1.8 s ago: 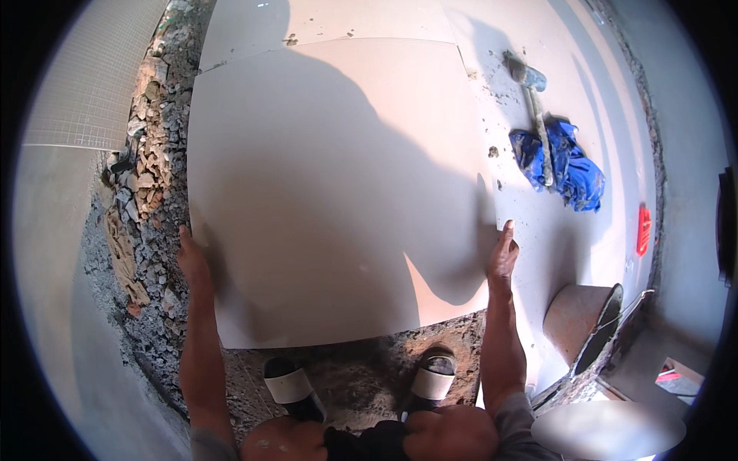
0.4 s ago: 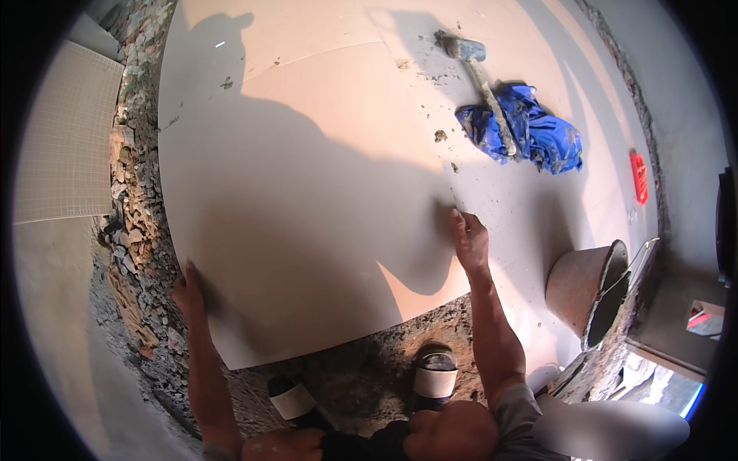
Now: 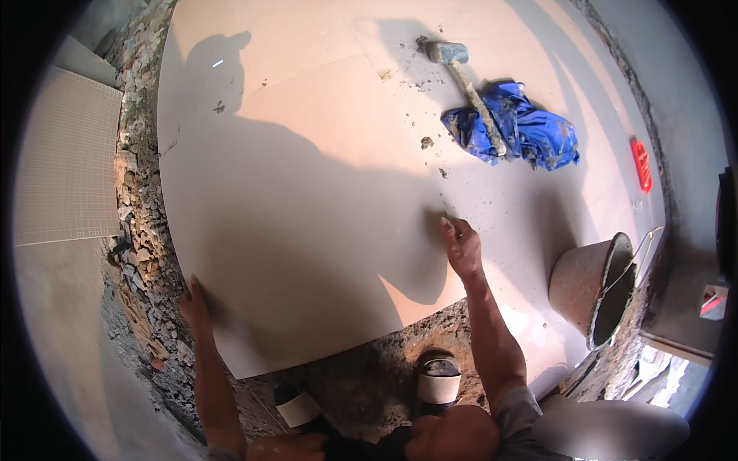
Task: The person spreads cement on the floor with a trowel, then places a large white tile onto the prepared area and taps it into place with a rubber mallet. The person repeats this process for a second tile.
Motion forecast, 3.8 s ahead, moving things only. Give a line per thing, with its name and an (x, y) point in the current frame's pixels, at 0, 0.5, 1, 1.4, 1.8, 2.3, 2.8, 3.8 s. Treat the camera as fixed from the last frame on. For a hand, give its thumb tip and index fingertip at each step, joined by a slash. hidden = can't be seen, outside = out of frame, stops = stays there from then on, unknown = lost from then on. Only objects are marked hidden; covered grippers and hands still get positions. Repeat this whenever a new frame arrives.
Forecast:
large white tile: (300, 210) (300, 206) (303, 209) (299, 211) (300, 208) (304, 205) (302, 204) (359, 235)
left hand: (193, 278)/(197, 295) (190, 278)/(187, 292) (193, 280)/(189, 295) (195, 278)/(196, 295) (194, 276)/(191, 291) (194, 278)/(189, 294) (191, 275)/(193, 292) (150, 307)/(169, 287)
right hand: (448, 224)/(443, 214) (444, 224)/(443, 214) (446, 230)/(443, 221) (449, 225)/(445, 214) (443, 232)/(441, 211) (443, 226)/(442, 214) (449, 224)/(444, 212) (511, 356)/(500, 356)

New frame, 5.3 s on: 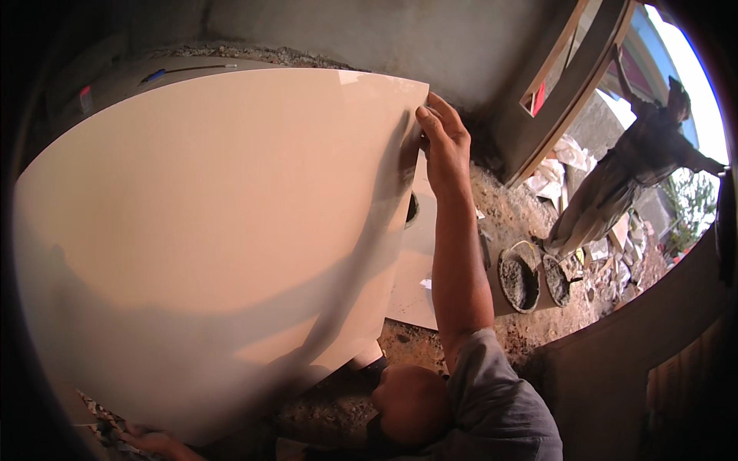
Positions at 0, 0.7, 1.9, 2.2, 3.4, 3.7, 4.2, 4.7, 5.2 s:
large white tile: (219, 254) (213, 263) outside hidden hidden hidden hidden hidden hidden
right hand: (423, 110)/(423, 99) (417, 230)/(409, 230) (186, 150)/(172, 155) (72, 266)/(74, 265) unknown

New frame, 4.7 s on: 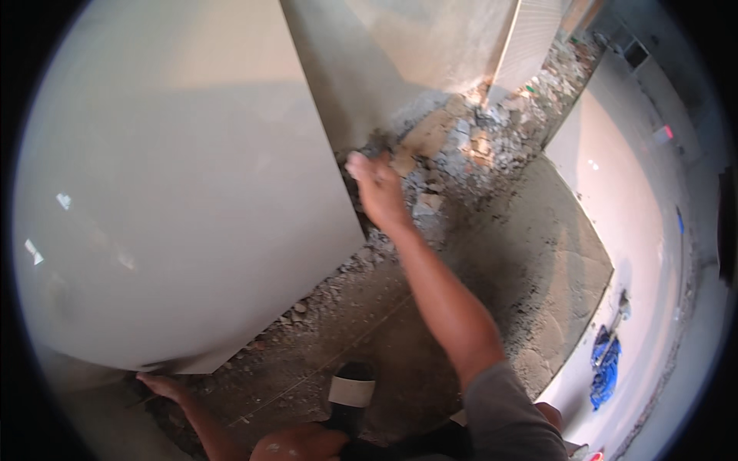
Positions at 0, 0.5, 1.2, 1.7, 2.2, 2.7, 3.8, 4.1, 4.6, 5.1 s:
large white tile: (528, 40) (528, 40) (528, 40) (528, 40) (515, 66) (532, 72) (592, 97) (563, 84) (444, 85) (604, 76)
left hand: (138, 374)/(137, 370) (242, 318)/(238, 303) (513, 230)/(506, 220) (500, 49)/(476, 37) (503, 32)/(490, 35) (510, 69)/(496, 73) (507, 95)/(479, 62) (432, 99)/(431, 128) (272, 269)/(275, 273) (281, 288)/(274, 241)
right hand: (353, 157)/(358, 180) (560, 276)/(550, 277) (552, 300)/(541, 306) (553, 368)/(552, 374) outside (540, 406)/(540, 412) (596, 238)/(589, 251) (602, 192)/(591, 203) (634, 103)/(621, 112) unknown

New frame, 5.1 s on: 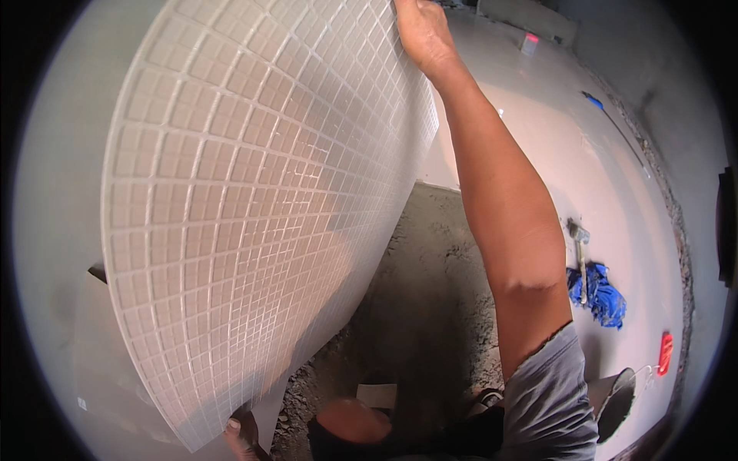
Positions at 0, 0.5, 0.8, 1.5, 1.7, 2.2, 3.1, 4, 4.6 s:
large white tile: (271, 196) (391, 151) hidden (513, 276) (522, 310) (567, 266) (514, 271) (472, 292) (480, 283)
left hand: (234, 419)/(222, 392) (203, 373)/(215, 368) (353, 175)/(406, 155) (341, 332)/(352, 307) (313, 332)/(315, 304) (470, 116)/(291, 77) (344, 242)/(340, 246) (318, 270)/(327, 273) (316, 262)/(326, 259)

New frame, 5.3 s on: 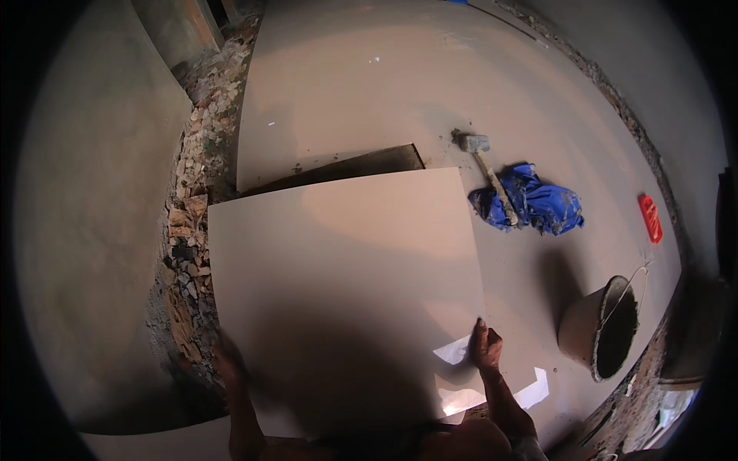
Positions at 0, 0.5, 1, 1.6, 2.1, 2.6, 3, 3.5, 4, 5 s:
large white tile: (346, 302) (347, 278) (353, 272) (344, 269) (344, 268) (351, 267) (349, 262) (363, 259) (350, 262) (350, 262)
rubber mallet: (487, 168) (487, 168) (487, 168) (487, 168) (487, 168) (487, 168) (487, 168) (487, 168) (510, 187) (551, 224)
blue cloth: (530, 202) (530, 202) (530, 202) (530, 202) (530, 202) (530, 202) (530, 202) (530, 202) (530, 202) (572, 237)
left hand: (211, 341)/(223, 338) (223, 320)/(238, 330) (226, 303)/(236, 313) (234, 299)/(248, 319) (237, 294)/(250, 314) (246, 297)/(243, 303) (233, 266)/(217, 259) (340, 312)/(322, 273) (385, 310)/(350, 274) (383, 323)/(340, 292)
right hand: (484, 321)/(476, 334) (469, 261)/(475, 280) (470, 253)/(475, 270) (474, 247)/(474, 247) (473, 248)/(477, 267) (472, 259)/(484, 259) (496, 220)/(502, 219) (410, 300)/(425, 272) (488, 205)/(505, 187) (550, 249)/(559, 250)

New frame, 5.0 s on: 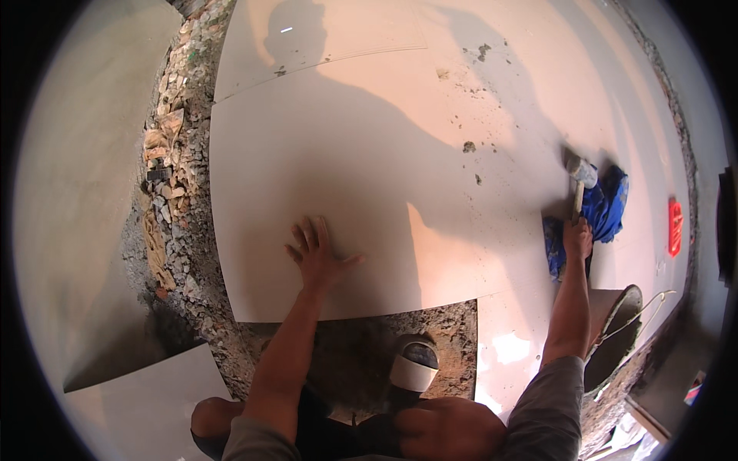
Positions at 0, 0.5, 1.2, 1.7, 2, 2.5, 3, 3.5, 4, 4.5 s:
rubber mallet: (580, 190) (495, 177) (412, 245) (436, 265) (429, 264) (431, 261) (429, 185) (425, 162) (340, 141) (294, 124)
right hand: (570, 217)/(580, 221) (519, 235)/(529, 223) (433, 280)/(445, 268) (434, 313)/(443, 302) (428, 315)/(440, 304) (440, 306)/(451, 298) (441, 248)/(455, 240) (426, 212)/(440, 208) (371, 186)/(385, 179) (319, 155)/(333, 151)

